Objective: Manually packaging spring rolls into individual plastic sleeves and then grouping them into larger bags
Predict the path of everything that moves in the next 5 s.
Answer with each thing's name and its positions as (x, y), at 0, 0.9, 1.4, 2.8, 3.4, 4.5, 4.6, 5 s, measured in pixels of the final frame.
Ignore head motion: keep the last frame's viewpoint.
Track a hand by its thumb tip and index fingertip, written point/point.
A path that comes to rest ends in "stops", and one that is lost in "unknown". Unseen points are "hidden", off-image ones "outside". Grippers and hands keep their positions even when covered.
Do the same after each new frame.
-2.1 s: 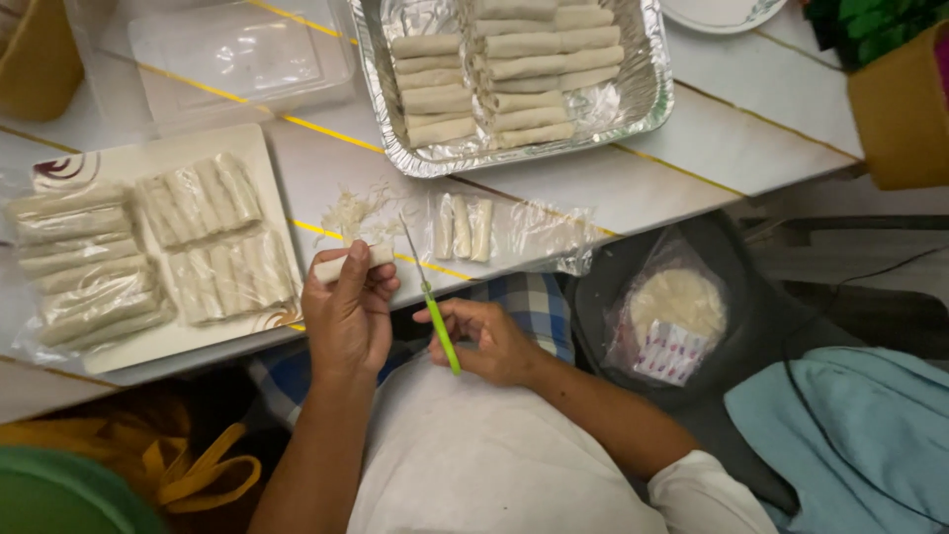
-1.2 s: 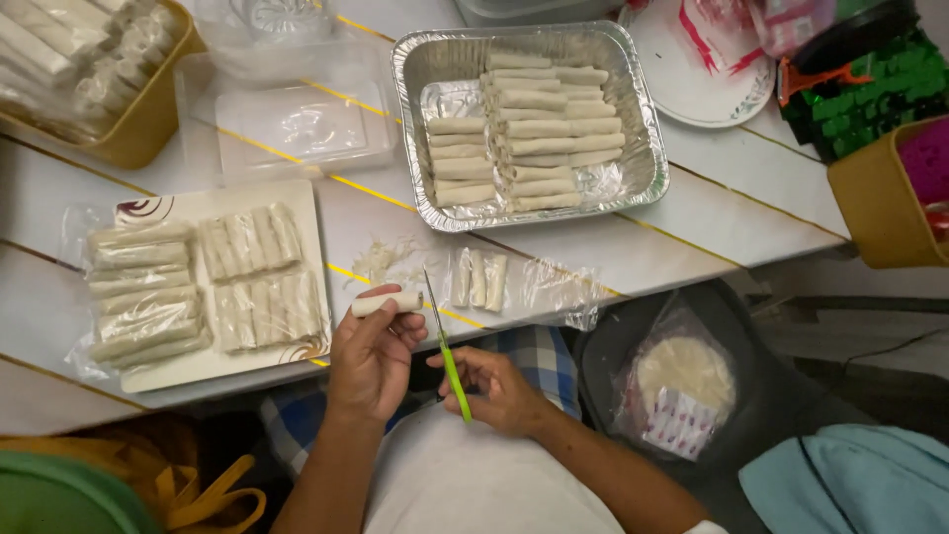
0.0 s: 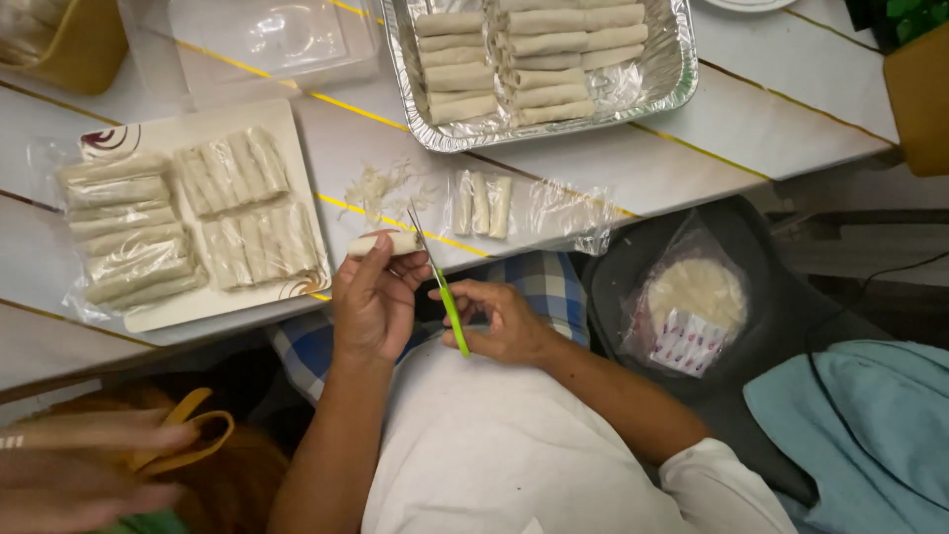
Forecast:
left hand: (384, 239)/(391, 236) (385, 238)/(391, 238) (384, 235)/(383, 237) (399, 227)/(382, 218) (398, 235)/(388, 214) (406, 237)/(401, 224) (406, 238)/(400, 222) (404, 237)/(395, 218)
right hand: (439, 340)/(436, 299) (439, 330)/(434, 297) (444, 331)/(436, 293) (449, 327)/(439, 291) (458, 330)/(446, 291) (452, 337)/(439, 305) (452, 337)/(439, 305) (461, 332)/(446, 301)

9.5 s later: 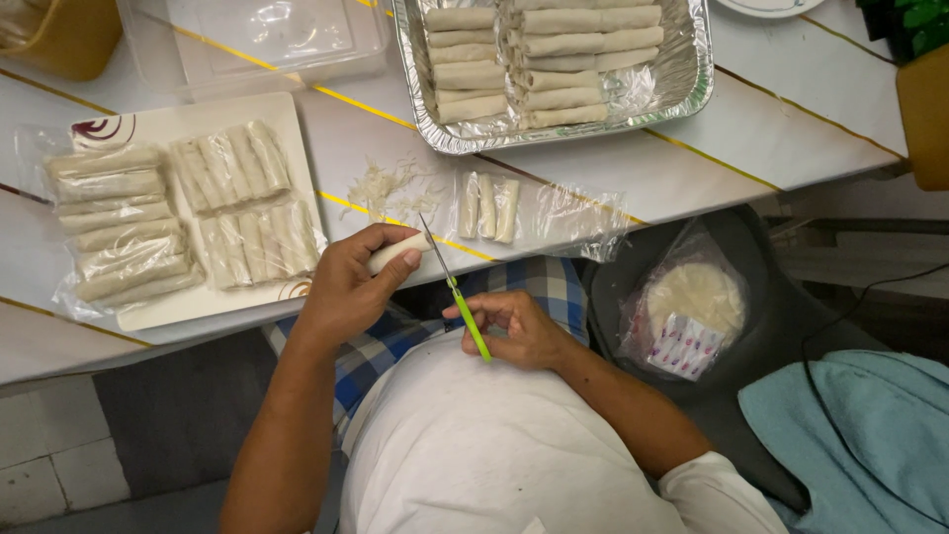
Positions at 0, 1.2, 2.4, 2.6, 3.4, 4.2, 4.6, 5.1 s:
green-handled scissors: (454, 288) (456, 287) (459, 286) (475, 277) (721, 157) stops
single spring roll: (397, 252) (397, 250) (396, 257) (392, 262) (404, 264) (419, 265) stops
left hand: (416, 248)/(418, 235) (415, 251)/(416, 228) (411, 254)/(419, 245) (407, 258)/(417, 247) (418, 272)/(420, 245) (430, 270)/(433, 247) (434, 274)/(437, 250) (443, 271)/(444, 251)
right hand: (464, 346)/(448, 312) (466, 348)/(448, 310) (464, 343)/(453, 309) (491, 328)/(485, 282) (700, 189)/(735, 192) (463, 286)/(467, 261) (444, 273)/(445, 254) (452, 261)/(449, 255)

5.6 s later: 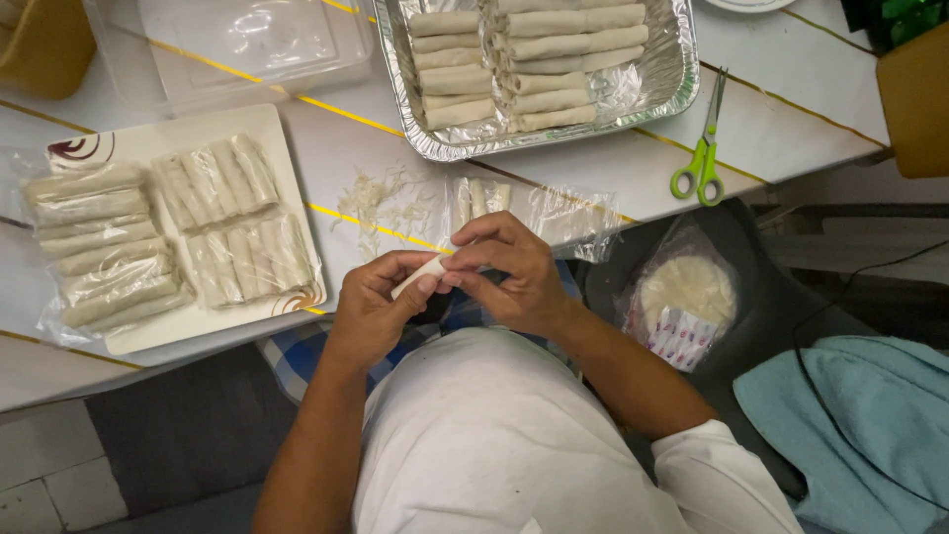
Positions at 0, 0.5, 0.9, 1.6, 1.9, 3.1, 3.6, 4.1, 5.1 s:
single spring roll: (421, 276) (422, 277) (423, 278) (422, 284) (426, 286) (490, 266) (517, 264) (632, 250) (639, 249)
left hand: (438, 277)/(443, 260) (435, 277)/(444, 261) (440, 280)/(446, 258) (441, 290)/(442, 265) (443, 301)/(434, 251) (496, 276)/(476, 270) (525, 266)/(500, 253) (603, 274)/(574, 242) (640, 266)/(617, 260)
right hand: (448, 271)/(446, 261) (447, 279)/(448, 263) (448, 278)/(449, 262) (449, 283)/(440, 262) (452, 289)/(442, 262) (512, 274)/(525, 236) (516, 304)/(542, 255) (642, 271)/(648, 243) (653, 264)/(656, 243)

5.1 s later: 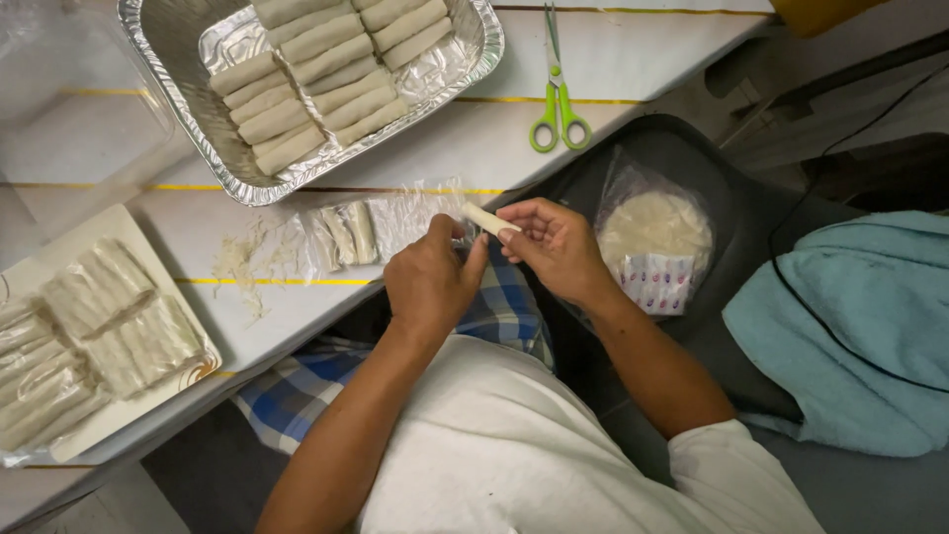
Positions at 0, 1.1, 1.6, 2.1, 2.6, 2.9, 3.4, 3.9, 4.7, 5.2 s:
single spring roll: (491, 223) (484, 219) (472, 233) (430, 265) (430, 259) (384, 103) (376, 104) (406, 84) stops
clear plastic sleeve with three spring rolls: (378, 227) (377, 228) (373, 237) (358, 239) (357, 240) (355, 244) (355, 246) (364, 243) (370, 248) (363, 255)
left hand: (482, 242)/(459, 243) (463, 239)/(454, 246) (462, 272)/(458, 273) (376, 288)/(370, 290) (335, 289)/(333, 298) (340, 296)/(336, 309) (343, 297)/(337, 313) (374, 298)/(368, 294) (398, 308)/(394, 291) (352, 303)/(350, 299)
right hand: (500, 235)/(501, 212) (494, 227)/(492, 208) (485, 245)/(480, 224) (437, 276)/(432, 254) (440, 277)/(432, 254) (373, 140)/(375, 119) (354, 166)/(365, 119) (389, 263)/(370, 249) (403, 273)/(397, 266) (398, 292)/(402, 296)

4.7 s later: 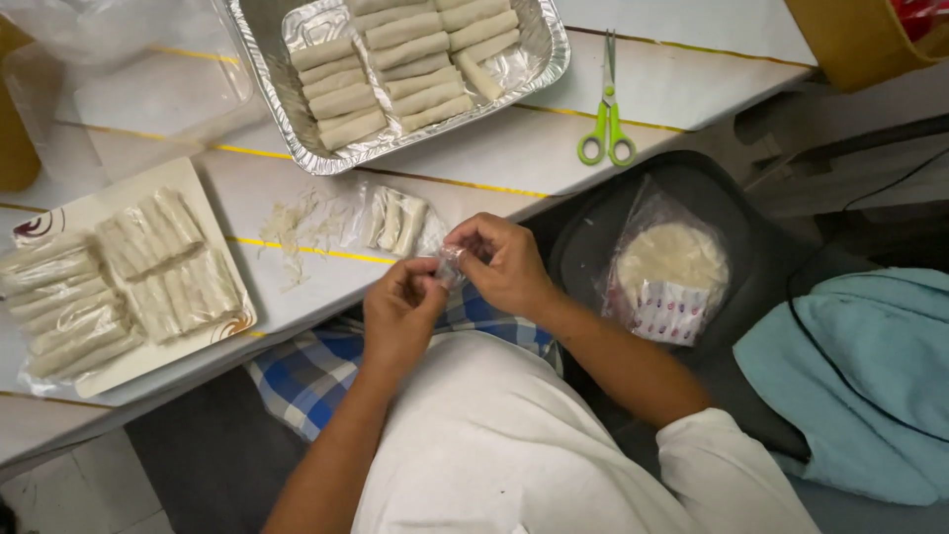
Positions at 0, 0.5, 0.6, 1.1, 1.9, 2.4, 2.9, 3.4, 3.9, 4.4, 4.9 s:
clear plastic sleeve with three spring rolls: (411, 230) (400, 238) (401, 238) (404, 237) (403, 232) (411, 237) (409, 236) (394, 237) (389, 239) (390, 237) (397, 234)
left hand: (439, 285)/(437, 269) (398, 273)/(395, 270) (404, 274)/(401, 269) (439, 285)/(434, 275) (405, 268)/(403, 270) (414, 281)/(408, 278) (442, 296)/(439, 289) (422, 291)/(422, 291) (414, 288)/(413, 293) (388, 277)/(382, 277) (406, 267)/(402, 269)
right hand: (451, 250)/(447, 242) (442, 269)/(447, 272) (445, 267)/(451, 259) (439, 267)/(438, 259) (435, 279)/(438, 255) (434, 258)/(451, 257) (428, 253)/(442, 241) (408, 259)/(422, 230) (411, 262)/(417, 234) (432, 261)/(428, 253) (450, 250)/(439, 238)

